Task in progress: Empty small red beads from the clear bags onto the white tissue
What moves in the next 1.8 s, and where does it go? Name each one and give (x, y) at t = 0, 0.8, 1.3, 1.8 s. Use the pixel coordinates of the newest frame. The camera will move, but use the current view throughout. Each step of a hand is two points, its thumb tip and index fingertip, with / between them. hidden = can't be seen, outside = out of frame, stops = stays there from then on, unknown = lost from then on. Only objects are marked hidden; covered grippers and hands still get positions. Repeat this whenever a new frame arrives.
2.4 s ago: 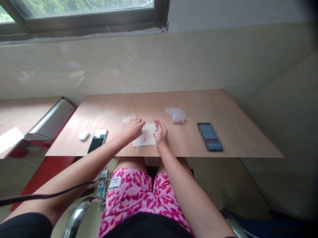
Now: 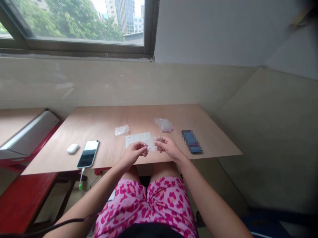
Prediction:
small clear bag of red beads: (152, 143) (146, 165) stops
left hand: (150, 148)/(147, 149) (149, 160)/(146, 169) (146, 160)/(145, 169) (146, 160)/(144, 170)
right hand: (154, 142)/(155, 144) (144, 166)/(146, 169) (145, 164)/(147, 167) (144, 166)/(145, 170)

